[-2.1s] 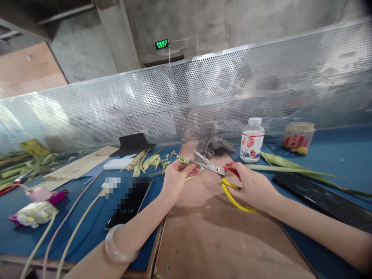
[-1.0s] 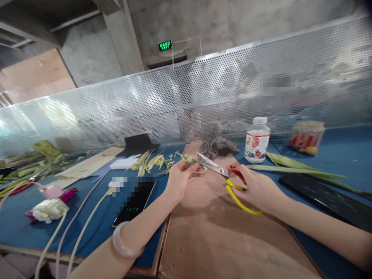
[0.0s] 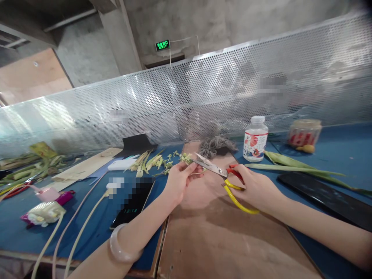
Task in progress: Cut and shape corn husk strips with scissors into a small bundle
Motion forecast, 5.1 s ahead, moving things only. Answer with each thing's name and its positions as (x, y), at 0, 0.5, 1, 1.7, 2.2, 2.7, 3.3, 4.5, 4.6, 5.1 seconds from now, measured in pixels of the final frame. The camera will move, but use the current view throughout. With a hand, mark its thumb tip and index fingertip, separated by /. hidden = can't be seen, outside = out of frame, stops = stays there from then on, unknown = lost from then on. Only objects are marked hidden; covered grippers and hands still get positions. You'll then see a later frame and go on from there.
scissors with red and yellow handles: (226, 176) (226, 178) (225, 177) (231, 172) (211, 235) (232, 171) (228, 180) (228, 178) (229, 177) (232, 181)
small woven corn husk bundle: (187, 159) (187, 159) (186, 158) (186, 158) (188, 159) (201, 167) (206, 172) (208, 170) (206, 168) (192, 157)
left hand: (199, 164)/(197, 166) (198, 164)/(195, 168) (198, 164)/(195, 167) (195, 162)/(195, 163) (196, 163)/(195, 165) (211, 174)/(210, 172) (215, 181)/(213, 179) (216, 180)/(215, 178) (214, 177)/(213, 174) (200, 165)/(198, 164)
right hand: (228, 184)/(233, 176) (228, 186)/(231, 179) (228, 185)/(231, 177) (228, 180)/(235, 175) (222, 240)/(218, 216) (222, 180)/(227, 177) (217, 190)/(224, 183) (219, 187)/(222, 181) (220, 186)/(224, 182) (222, 184)/(233, 194)

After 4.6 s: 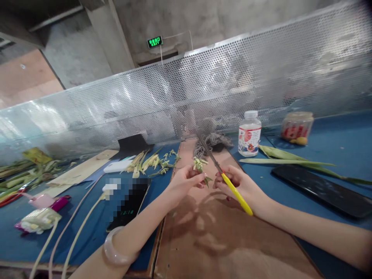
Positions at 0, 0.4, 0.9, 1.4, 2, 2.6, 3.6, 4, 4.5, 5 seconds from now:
small woven corn husk bundle: (200, 166) (185, 156) (180, 153) stops
left hand: (207, 175)/(207, 172) (193, 163)/(192, 163) (190, 162)/(188, 164) (191, 162)/(189, 165) stops
right hand: (213, 184)/(218, 179) (216, 182)/(227, 191) (213, 187)/(220, 190) (217, 185)/(230, 182) (220, 188)/(227, 181) (220, 188)/(227, 181) (220, 189)/(228, 182) (221, 189)/(228, 182) (220, 188)/(229, 182) (219, 186)/(227, 181)

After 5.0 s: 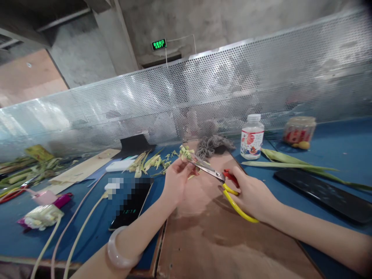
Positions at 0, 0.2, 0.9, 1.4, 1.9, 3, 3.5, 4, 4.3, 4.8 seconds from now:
small woven corn husk bundle: (187, 154) (186, 154) (187, 154) (188, 153) (187, 152) (180, 155) (174, 156) (177, 157) stops
left hand: (195, 163)/(195, 164) (195, 163)/(195, 164) (195, 164)/(194, 166) (196, 164)/(194, 165) (195, 163)/(194, 165) (191, 160)/(189, 162) (186, 157)/(183, 161) (189, 160)/(187, 162) (191, 161)/(189, 162) (192, 161)/(191, 161)
right hand: (222, 187)/(230, 182) (223, 187)/(228, 180) (225, 188)/(228, 179) (225, 188)/(228, 179) (223, 186)/(231, 181) (220, 180)/(228, 191) (219, 193)/(231, 192) (222, 190)/(230, 182) stops

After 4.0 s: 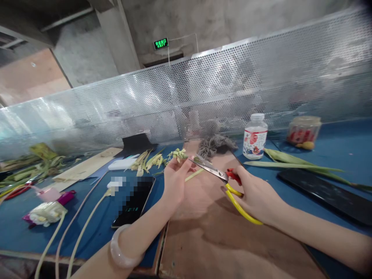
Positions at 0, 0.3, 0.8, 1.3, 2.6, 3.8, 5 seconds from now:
right hand: (225, 189)/(233, 181) (225, 189)/(232, 181) (225, 189)/(234, 183) (225, 188)/(235, 185) (226, 189)/(237, 189) (229, 186)/(235, 181) (232, 186)/(234, 180)

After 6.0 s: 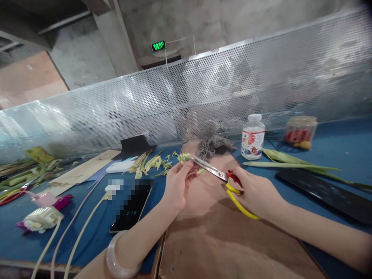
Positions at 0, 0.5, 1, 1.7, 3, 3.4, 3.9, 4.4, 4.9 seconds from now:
scissors with red and yellow handles: (227, 180) (227, 180) (232, 173) (230, 175) (232, 178) (234, 175) (236, 174) (233, 176) (227, 189)
small woven corn husk bundle: (185, 158) (185, 158) (185, 157) (210, 170) (204, 185) (206, 178) (209, 170) (203, 163) (187, 153)
left hand: (193, 161)/(193, 164) (194, 163)/(193, 165) (194, 161)/(192, 164) (218, 182)/(220, 179) (219, 193)/(224, 189) (218, 187)/(216, 170) (213, 177)/(213, 172) (205, 168)/(205, 161) (193, 159)/(190, 159)
right hand: (231, 188)/(233, 181) (232, 187)/(233, 181) (227, 179)/(238, 181) (225, 178)/(232, 195) (226, 186)/(241, 206) (226, 188)/(238, 201) (225, 187)/(238, 200) (226, 185)/(235, 196) (219, 196)/(232, 211)

